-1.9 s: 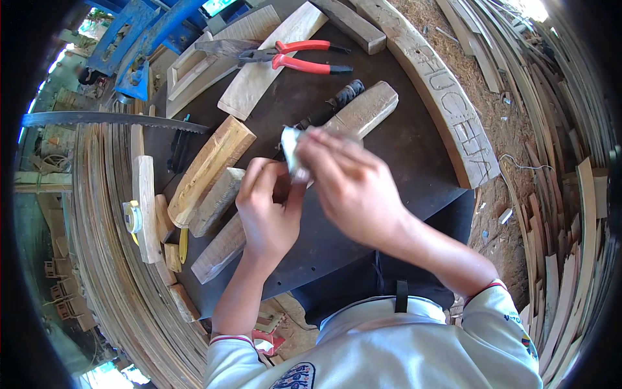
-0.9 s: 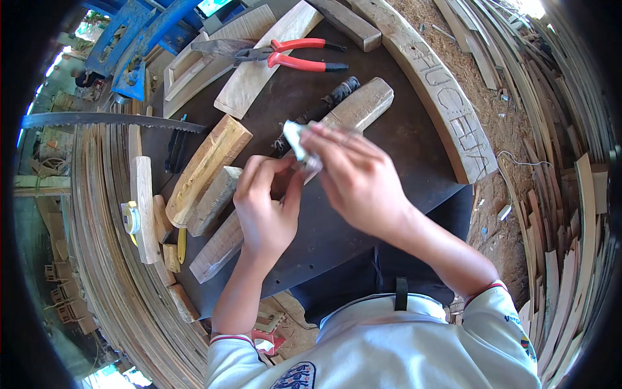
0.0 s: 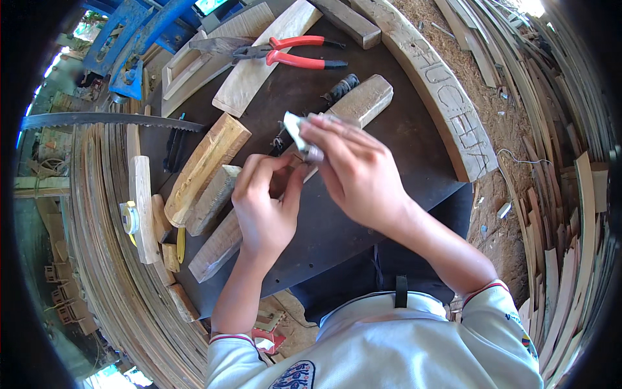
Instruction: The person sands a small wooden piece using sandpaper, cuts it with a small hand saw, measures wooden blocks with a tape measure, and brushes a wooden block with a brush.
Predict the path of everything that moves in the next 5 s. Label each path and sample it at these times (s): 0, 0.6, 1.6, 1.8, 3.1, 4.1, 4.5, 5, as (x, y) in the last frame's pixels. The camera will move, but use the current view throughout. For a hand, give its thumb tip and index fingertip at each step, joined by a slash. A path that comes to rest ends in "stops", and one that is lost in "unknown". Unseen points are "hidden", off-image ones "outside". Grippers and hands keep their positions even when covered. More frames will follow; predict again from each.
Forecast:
folded sandpaper: (306, 136) (305, 131) (286, 162) (288, 148) (290, 160) (311, 124) (289, 162) (303, 133)
right hand: (318, 162)/(312, 132) (315, 163)/(311, 133) (305, 183)/(290, 157) (304, 178)/(302, 141) (312, 182)/(301, 152) (325, 151)/(313, 123) (309, 192)/(296, 164) (322, 158)/(309, 132)

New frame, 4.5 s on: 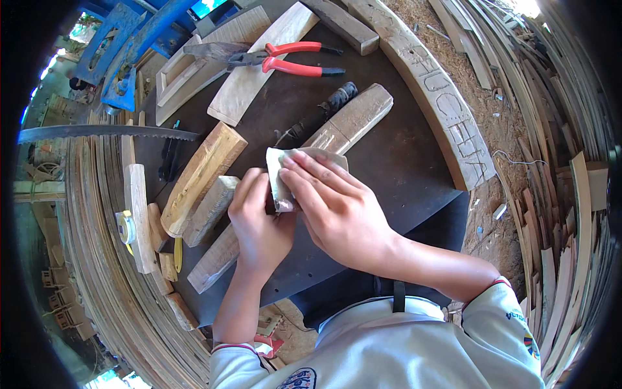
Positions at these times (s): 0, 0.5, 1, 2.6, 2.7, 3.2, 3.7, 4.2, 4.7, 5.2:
folded sandpaper: (286, 173) (300, 143) (304, 139) (276, 170) (277, 167) (277, 167) (289, 159) (280, 172) (298, 142) (285, 154)
right hand: (307, 203)/(294, 175) (319, 168)/(306, 143) (321, 171)/(314, 138) (295, 198)/(295, 162) (296, 197)/(295, 162) (293, 204)/(290, 167) (304, 195)/(298, 158) (294, 204)/(292, 168) (303, 185)/(304, 149) (299, 194)/(292, 158)

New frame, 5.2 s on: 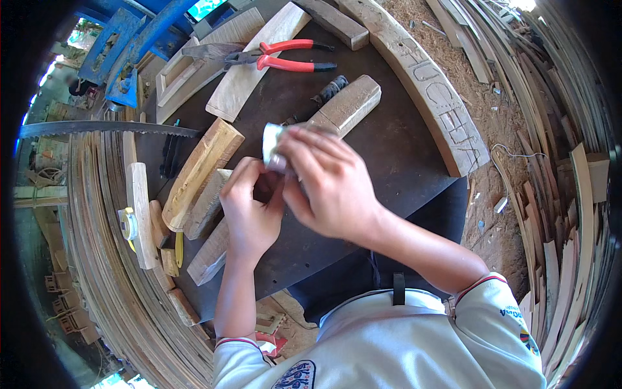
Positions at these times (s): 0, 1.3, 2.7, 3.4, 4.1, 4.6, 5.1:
folded sandpaper: (279, 145) (337, 195) (305, 126) (301, 107) (321, 119) (306, 122) (308, 115)
small wooden stick: hidden (317, 146) hidden (334, 126) hidden hidden hidden
left hand: (286, 179)/(275, 171) (316, 231)/(298, 166) (324, 168)/(315, 127) (317, 145)/(314, 113) (325, 148)/(320, 111) (313, 153)/(311, 118) (318, 147)/(311, 112)
right hand: (293, 184)/(286, 148) (351, 217)/(329, 169) (329, 146)/(330, 124) (332, 139)/(328, 124) (329, 136)/(326, 118) (332, 142)/(329, 125) (329, 144)/(329, 125)

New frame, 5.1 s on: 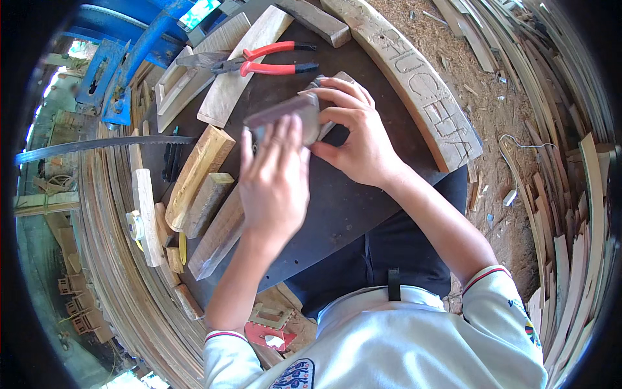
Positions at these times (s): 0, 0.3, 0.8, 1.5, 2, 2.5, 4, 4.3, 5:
folded sandpaper: (287, 119) (278, 114) (298, 124) (271, 112) (275, 110) (292, 121) (300, 123) (299, 120) (269, 116)
left hand: (299, 149)/(290, 115) (299, 146)/(290, 115) (314, 152)/(304, 121) (296, 142)/(287, 113) (302, 140)/(290, 112) (304, 149)/(295, 119) (313, 151)/(306, 124) (313, 146)/(305, 120) (285, 145)/(281, 125)

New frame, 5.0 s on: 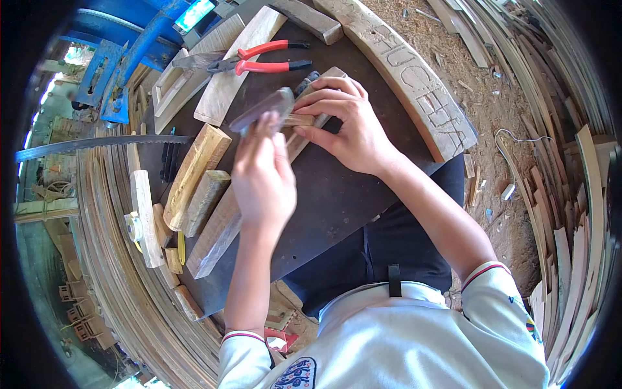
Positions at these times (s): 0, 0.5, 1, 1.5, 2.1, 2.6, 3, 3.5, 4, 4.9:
folded sandpaper: (265, 110) (295, 122) (304, 139) (290, 141) (276, 138) (204, 141) (179, 163) (182, 179) stops
small wooden stick: (299, 120) hidden hidden hidden (312, 141) (315, 139) (316, 139) (316, 138) (283, 157) (269, 164)
left hand: (281, 139)/(277, 120) (306, 153)/(300, 122) (322, 173)/(318, 139) (313, 174)/(309, 140) (296, 172)/(292, 141) (212, 166)/(213, 168) (188, 180)/(179, 165) (258, 172)/(247, 149) (288, 178)/(290, 167) (273, 172)/(262, 158)
right hand: (301, 134)/(301, 115) (311, 111)/(308, 108) (313, 102)/(313, 113) stops

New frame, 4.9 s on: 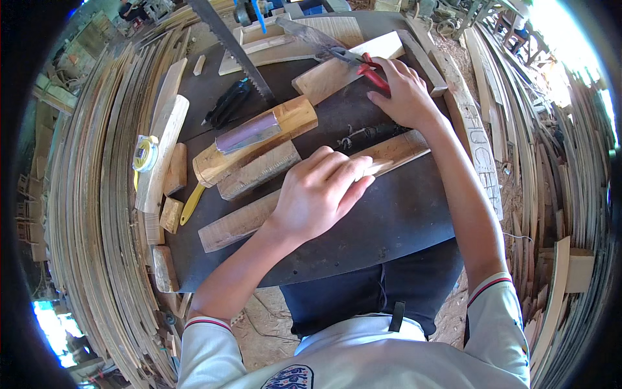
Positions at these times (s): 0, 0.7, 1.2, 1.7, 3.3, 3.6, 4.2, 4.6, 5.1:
small wooden stick: (367, 169) (375, 173) (385, 185) (383, 188) (366, 142) (363, 155) (374, 135) hidden hidden
small hand saw with black wrapped handle: (367, 135) (367, 135) (367, 135) (367, 135) hidden (400, 131) (533, 189) (492, 187) (471, 161)
left hand: (364, 178)/(367, 161) (370, 184)/(359, 176) (375, 197)/(363, 193) (379, 195)/(365, 188) (350, 157)/(352, 140) (355, 166)/(354, 148) (377, 144)/(385, 122) (422, 144)/(435, 128) (422, 134)/(428, 122)
right hand: (373, 94)/(376, 59) (373, 91)/(377, 57) (305, 141)/(292, 99) (310, 140)/(297, 113) (383, 136)/(379, 132) (439, 116)/(442, 115) (541, 199)/(522, 205) (481, 222)/(474, 220) (465, 199)/(460, 206)

